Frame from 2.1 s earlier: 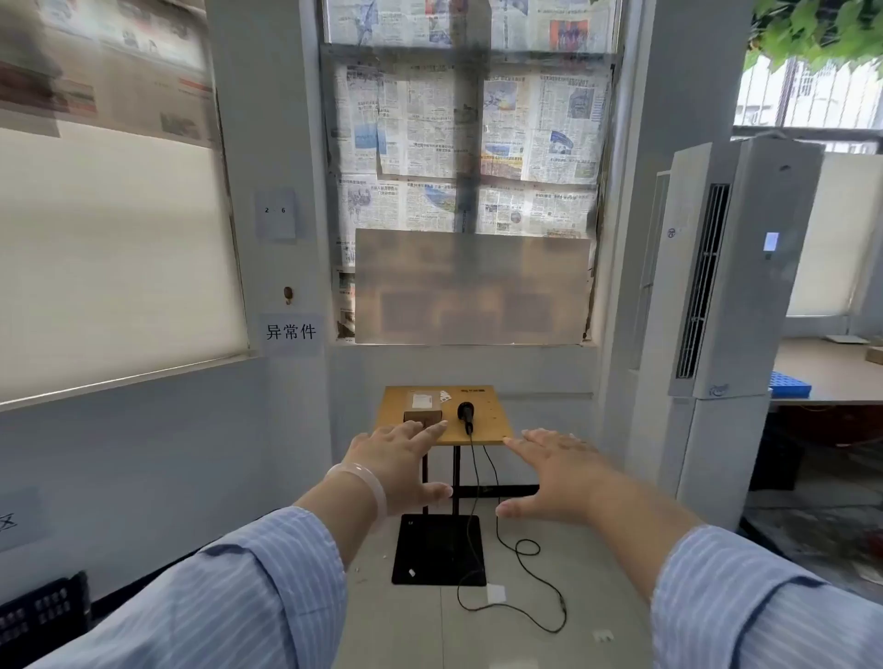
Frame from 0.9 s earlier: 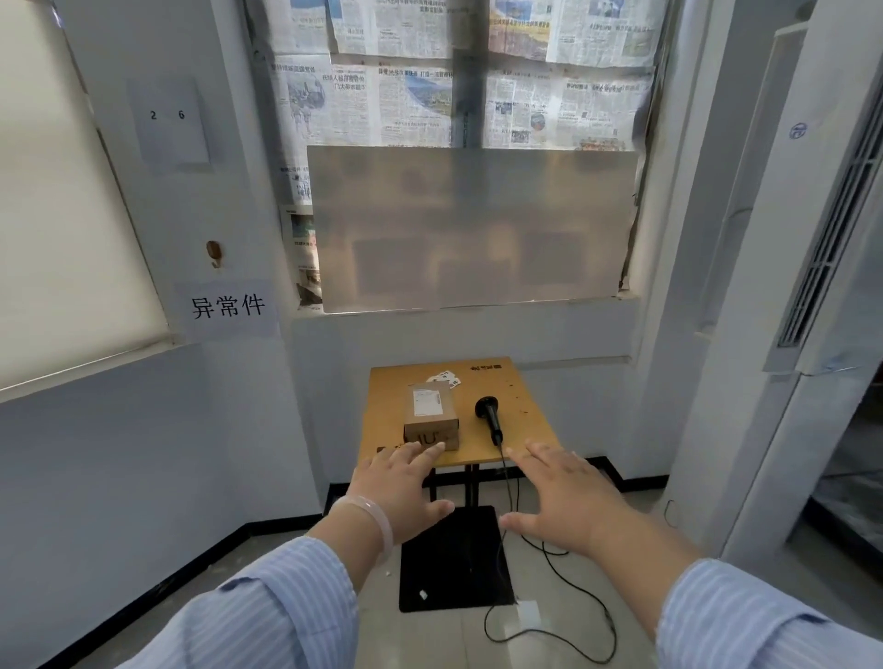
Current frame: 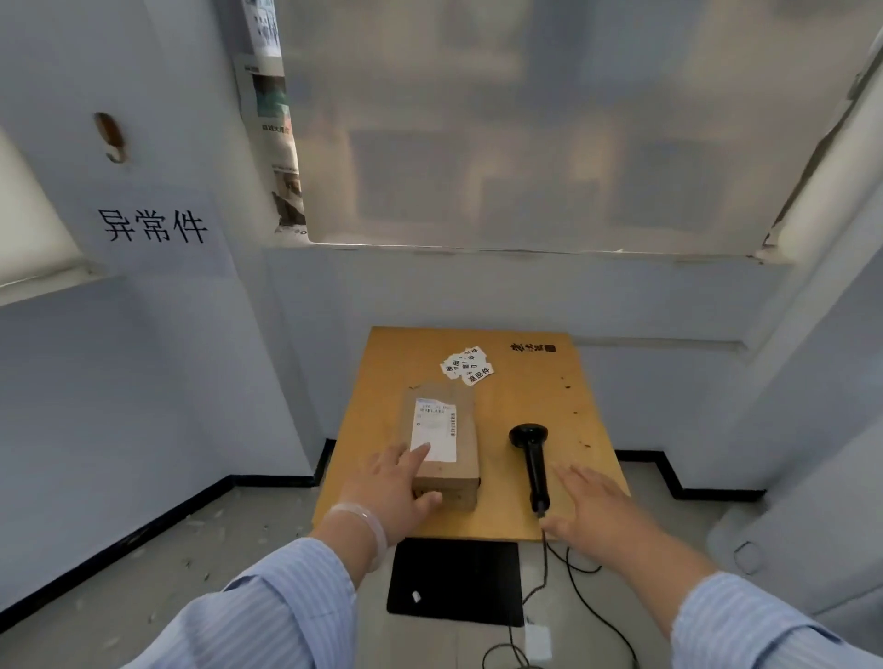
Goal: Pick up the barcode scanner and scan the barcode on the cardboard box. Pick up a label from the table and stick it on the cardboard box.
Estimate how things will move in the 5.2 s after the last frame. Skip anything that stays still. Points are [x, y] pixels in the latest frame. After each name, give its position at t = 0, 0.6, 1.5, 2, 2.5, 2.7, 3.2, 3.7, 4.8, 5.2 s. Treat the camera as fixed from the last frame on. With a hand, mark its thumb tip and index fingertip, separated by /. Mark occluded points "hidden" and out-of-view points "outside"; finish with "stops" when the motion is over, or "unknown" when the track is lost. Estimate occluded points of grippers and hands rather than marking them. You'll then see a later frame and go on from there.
cardboard box: [440, 441] [440, 441] [460, 414] [467, 418] [467, 420] [465, 420] [461, 425] [459, 440] stops
black barcode scanner: [533, 461] [531, 453] [506, 409] [503, 403] [504, 401] [503, 402] [514, 411] [531, 455] [533, 462] [533, 462]
left hand: [440, 486]/[425, 437] [423, 459]/[418, 424] [459, 442]/[448, 392] [465, 441]/[451, 398] [463, 443]/[450, 399] [462, 442]/[449, 399] [458, 445]/[444, 402] [456, 458]/[441, 413] [456, 376]/[457, 375] [457, 376]/[458, 376]
right hand: [538, 514]/[553, 453] [513, 451]/[539, 410] [492, 396]/[508, 367] [489, 389]/[504, 361] [491, 386]/[506, 360] [489, 386]/[504, 360] [501, 395]/[519, 370] [516, 435]/[535, 414] [486, 369]/[490, 363] [483, 372]/[491, 372]

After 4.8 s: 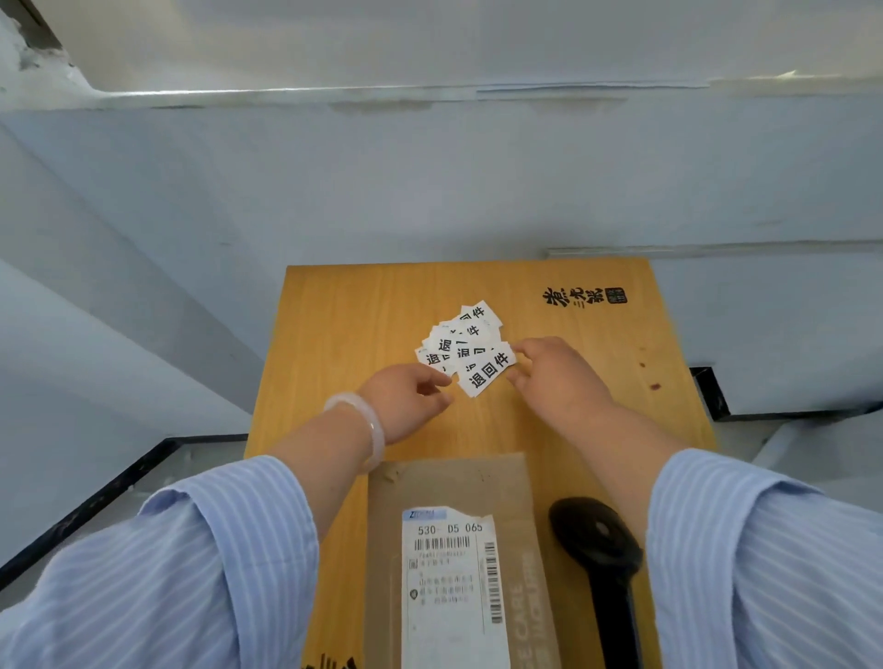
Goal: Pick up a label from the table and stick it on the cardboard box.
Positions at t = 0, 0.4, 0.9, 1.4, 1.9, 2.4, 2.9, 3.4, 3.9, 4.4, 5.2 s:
white label with black characters: [487, 370] [485, 371] [492, 331] [492, 378] [573, 508] [621, 567] [635, 587] [602, 612] [530, 667] [497, 578] [470, 614]
left hand: [449, 396]/[449, 382] [450, 387]/[452, 378] [439, 362]/[440, 352] [445, 381]/[441, 391] [441, 493]/[461, 498] [453, 519]/[476, 523] [477, 537]/[494, 546] [498, 543]/[513, 567] [512, 575]/[510, 565] [324, 562]/[329, 583] [441, 590]/[454, 564]
right hand: [506, 368]/[511, 343] [498, 363]/[512, 361] [518, 336]/[513, 334] [539, 369]/[536, 354] [651, 432]/[634, 411] [711, 462]/[683, 441] [712, 465]/[678, 437] [649, 499]/[688, 401] [519, 585]/[521, 580] [553, 517]/[558, 535] [485, 545]/[494, 567]

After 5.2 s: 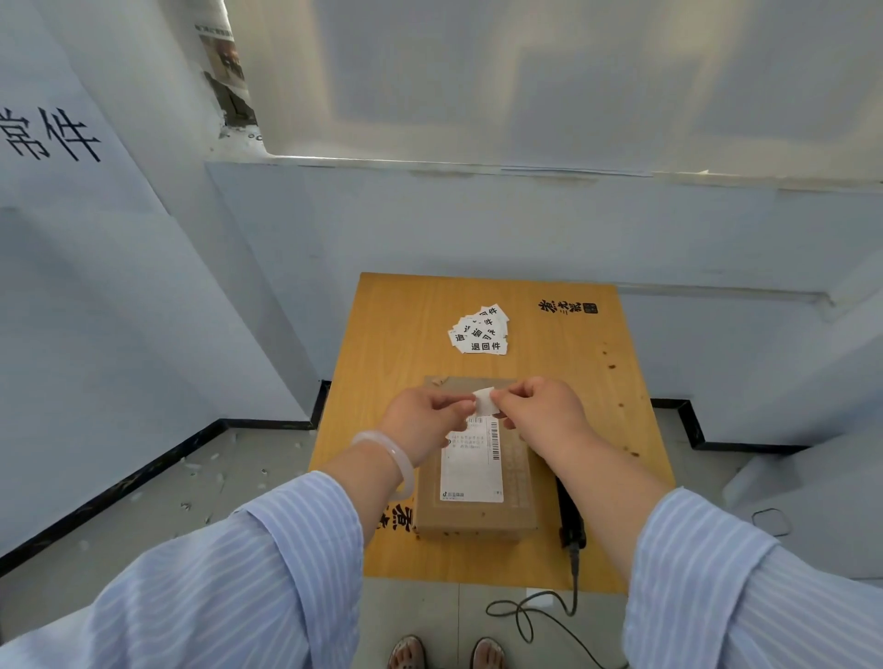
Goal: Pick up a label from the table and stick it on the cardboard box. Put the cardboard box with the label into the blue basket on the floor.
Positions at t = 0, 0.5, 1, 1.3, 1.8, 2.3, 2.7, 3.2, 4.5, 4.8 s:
cardboard box: [475, 459] [475, 459] [475, 459] [475, 459] [475, 459] [475, 459] [474, 455] [467, 389] hidden hidden
white label with black characters: [484, 401] [489, 384] [484, 380] [483, 389] [479, 392] [477, 396] [479, 392] [474, 318] hidden hidden
left hand: [469, 402]/[475, 398] [475, 378]/[474, 381] [463, 366]/[466, 384] [464, 377]/[456, 390] [461, 378]/[447, 392] [457, 379]/[428, 375] [452, 454]/[430, 397] [460, 420]/[438, 340] unknown
right hand: [492, 387]/[496, 397] [508, 374]/[514, 370] [503, 373]/[503, 375] [503, 384]/[505, 384] [497, 382]/[504, 380] [498, 385]/[520, 395] [490, 446]/[508, 397] [469, 415]/[495, 335] unknown

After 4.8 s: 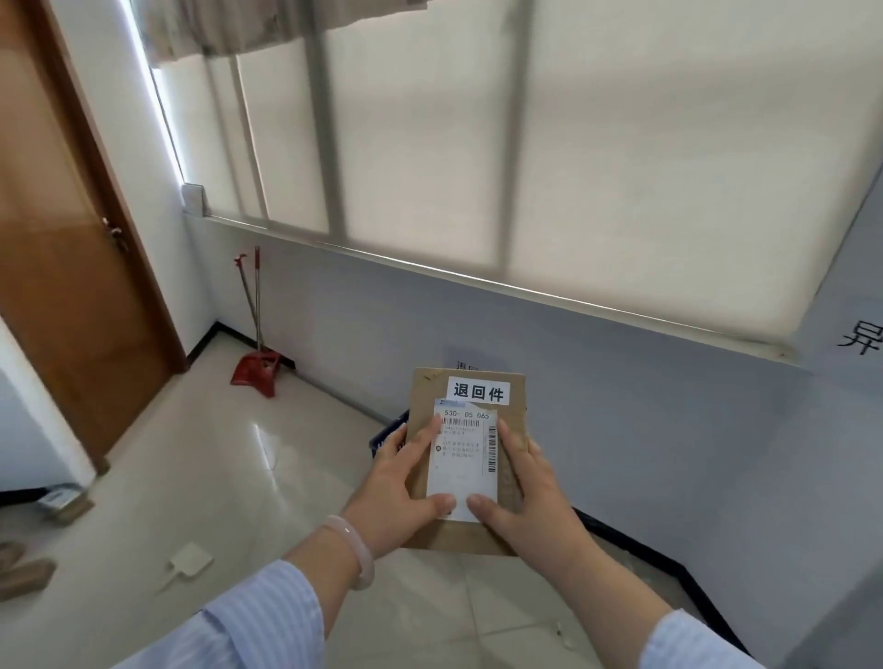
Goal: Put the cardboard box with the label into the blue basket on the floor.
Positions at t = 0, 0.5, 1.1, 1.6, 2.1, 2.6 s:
cardboard box: [466, 461] [416, 383] [401, 345] [406, 345] [428, 376] [434, 449]
white label with black characters: [477, 392] [423, 336] [408, 312] [417, 319] [441, 355] [446, 431]
left hand: [453, 497]/[441, 414] [405, 401]/[397, 349] [395, 354]/[390, 320] [397, 350]/[403, 325] [420, 378]/[427, 360] [426, 449]/[434, 430]
right hand: [466, 497]/[498, 413] [416, 397]/[437, 350] [398, 350]/[418, 322] [400, 349]/[419, 324] [423, 376]/[440, 357] [429, 449]/[448, 436]

